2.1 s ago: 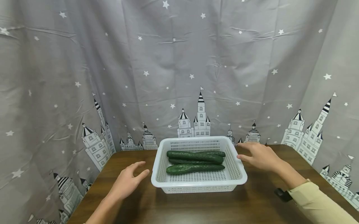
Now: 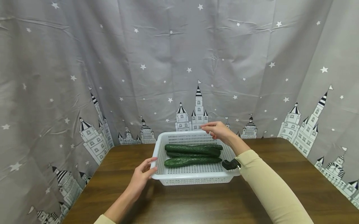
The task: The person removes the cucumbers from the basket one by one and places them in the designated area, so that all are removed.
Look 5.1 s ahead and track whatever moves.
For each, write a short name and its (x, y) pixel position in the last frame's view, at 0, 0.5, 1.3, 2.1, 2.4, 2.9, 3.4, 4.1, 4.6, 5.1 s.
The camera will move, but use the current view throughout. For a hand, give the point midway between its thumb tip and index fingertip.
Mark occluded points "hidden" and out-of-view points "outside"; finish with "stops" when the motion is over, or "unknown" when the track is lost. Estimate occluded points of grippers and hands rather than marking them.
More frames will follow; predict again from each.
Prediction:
right hand: (194, 127) (190, 131) (185, 141) (187, 149) (187, 150) (187, 149) (187, 150) (190, 152) (190, 153) (192, 153)

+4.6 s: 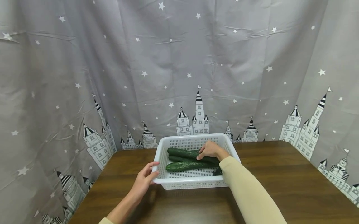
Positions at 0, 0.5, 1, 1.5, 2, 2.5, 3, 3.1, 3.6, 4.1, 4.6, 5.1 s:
long dark green cucumber: (194, 156) (195, 156) (195, 156) (195, 156) (196, 155) (196, 154) (196, 149) (196, 147) (199, 141) (209, 133) (228, 131) (248, 136)
right hand: (191, 156) (193, 157) (194, 157) (194, 157) (194, 156) (194, 153) (194, 148) (194, 146) (197, 141) (207, 134) (225, 131) (243, 136)

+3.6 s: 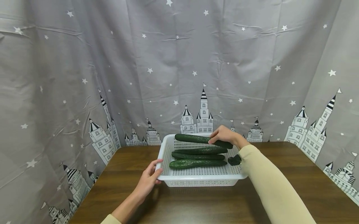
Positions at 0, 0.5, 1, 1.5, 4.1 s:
long dark green cucumber: (204, 140) (214, 132) (233, 130) (252, 136) (290, 162)
right hand: (202, 140) (212, 133) (230, 131) (248, 136) (284, 161)

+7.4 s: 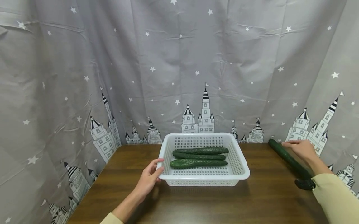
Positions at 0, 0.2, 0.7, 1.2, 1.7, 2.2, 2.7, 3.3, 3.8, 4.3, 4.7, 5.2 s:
right hand: (276, 142) (268, 139) (251, 132) (233, 129) (219, 131) (208, 136) (202, 141) (200, 145) (201, 148) stops

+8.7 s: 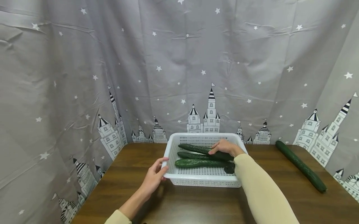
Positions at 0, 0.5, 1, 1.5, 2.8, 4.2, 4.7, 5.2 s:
tapered dark green cucumber: (206, 151) (206, 150) (208, 146) (209, 141) (234, 133) (268, 146) (275, 153) (279, 157)
right hand: (203, 151) (202, 150) (203, 146) (204, 141) (229, 133) (262, 145) (268, 152) (273, 155)

